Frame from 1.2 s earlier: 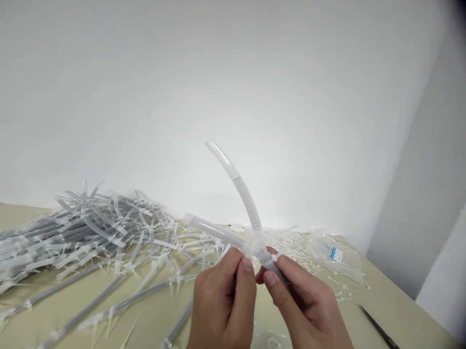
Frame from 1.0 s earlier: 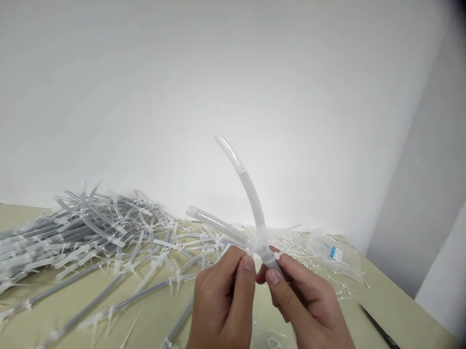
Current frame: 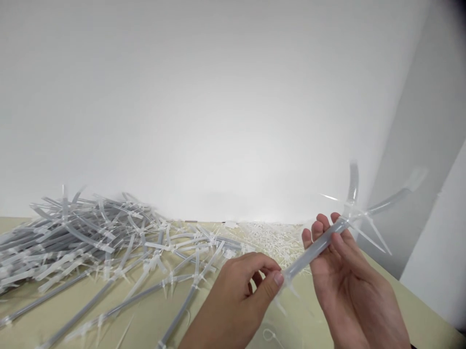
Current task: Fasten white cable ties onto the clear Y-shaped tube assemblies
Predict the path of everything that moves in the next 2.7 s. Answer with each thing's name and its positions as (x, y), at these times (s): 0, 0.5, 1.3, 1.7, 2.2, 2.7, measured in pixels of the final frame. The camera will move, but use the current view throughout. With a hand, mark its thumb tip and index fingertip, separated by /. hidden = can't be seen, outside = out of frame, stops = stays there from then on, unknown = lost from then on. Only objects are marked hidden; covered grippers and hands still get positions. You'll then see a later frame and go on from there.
clear Y-shaped tube assembly with white cable ties: (340, 224) (295, 224) (230, 231) (223, 236) (231, 243) (229, 250)
left hand: (281, 272)/(287, 285) (281, 269)/(287, 293) (230, 243)/(234, 237) (224, 247)/(228, 247) (228, 246)/(232, 248) (234, 254)/(230, 252)
right hand: (338, 235)/(339, 221) (294, 236)/(291, 220) (288, 248)/(282, 233) (266, 269)/(254, 253) (250, 295)/(242, 259) (246, 295)/(237, 262)

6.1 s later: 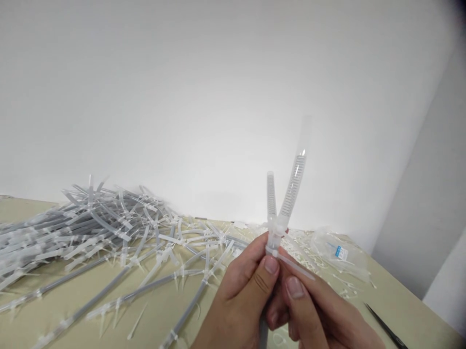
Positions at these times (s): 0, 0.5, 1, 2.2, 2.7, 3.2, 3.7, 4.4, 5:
clear Y-shaped tube assembly with white cable ties: (274, 243) (276, 250) (272, 244) (244, 226) (230, 216) (235, 216) (246, 223) (285, 246) (248, 229)
left hand: (282, 258)/(299, 238) (283, 262)/(282, 236) (279, 255)/(285, 232) (246, 234)/(257, 223) (235, 221)/(242, 214) (238, 222)/(246, 216) (247, 226)/(259, 221) (288, 256)/(291, 259) (257, 238)/(256, 241)

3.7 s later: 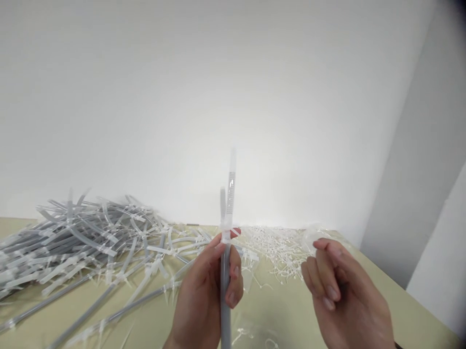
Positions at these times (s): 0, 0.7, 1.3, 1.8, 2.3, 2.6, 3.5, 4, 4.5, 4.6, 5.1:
clear Y-shaped tube assembly with white cable ties: (226, 238) (263, 261) (228, 245) (224, 242) (231, 258) (218, 233) (228, 234) (235, 239) (238, 240) stops
left hand: (227, 242)/(240, 235) (266, 272)/(271, 273) (235, 255)/(236, 257) (225, 251)/(227, 243) (234, 267)/(238, 244) (216, 243)/(220, 229) (227, 238)/(232, 231) (230, 241)/(234, 231) (231, 246)/(234, 235) stops
right hand: (335, 248)/(316, 248) (282, 268)/(280, 257) (284, 267)/(286, 243) (259, 273)/(252, 274) (232, 284)/(233, 291) (242, 280)/(240, 276) (293, 272)/(285, 278) (260, 282)/(251, 256) (252, 280)/(248, 246) (250, 282)/(248, 246) (269, 267)/(265, 257)

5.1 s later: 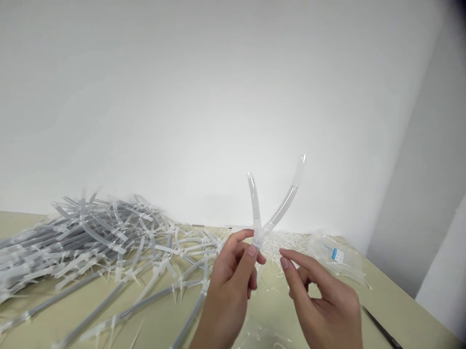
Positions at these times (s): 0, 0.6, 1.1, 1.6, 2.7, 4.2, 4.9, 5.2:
clear Y-shaped tube assembly with white cable ties: (258, 242) (263, 249) (263, 257) (261, 253) (254, 250) stops
left hand: (253, 246)/(251, 236) (259, 251)/(256, 249) (261, 255)/(255, 254) (255, 255)/(251, 253) (250, 250)/(248, 250) (252, 248)/(253, 252) (251, 246)/(250, 257) (251, 246)/(251, 258)
right hand: (287, 267)/(282, 257) (286, 264)/(281, 256) (287, 268)/(281, 261) (285, 270)/(278, 263) (288, 271)/(284, 269) (290, 269)/(287, 261) (292, 270)/(289, 262) (292, 271)/(290, 265)

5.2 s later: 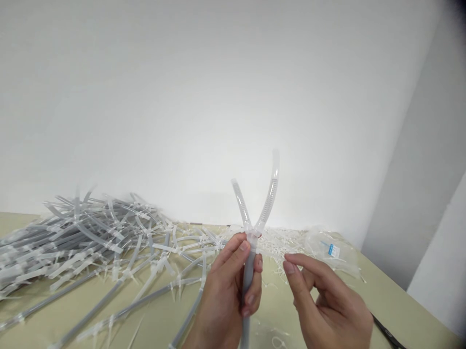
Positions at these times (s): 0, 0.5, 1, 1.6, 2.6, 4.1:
clear Y-shaped tube assembly with white cable ties: (252, 246) (252, 246) (252, 246) (252, 246) (245, 244) (239, 244)
left hand: (249, 243)/(249, 256) (250, 242)/(249, 254) (250, 241)/(250, 255) (250, 241)/(250, 256) (243, 239)/(245, 252) (239, 238)/(241, 249)
right hand: (289, 267)/(287, 261) (288, 269)/(286, 262) (284, 272)/(284, 268) (284, 270)/(281, 270) (310, 260)/(308, 258) (286, 291)/(299, 313)

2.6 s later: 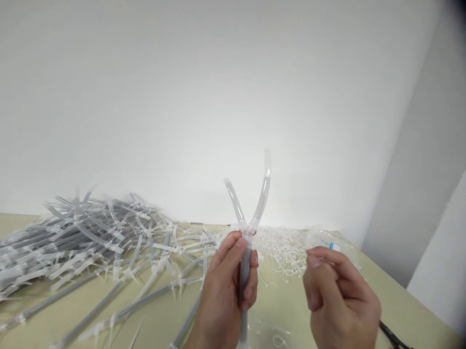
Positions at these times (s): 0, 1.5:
right hand: (313, 258)/(311, 257) (288, 290)/(301, 311)

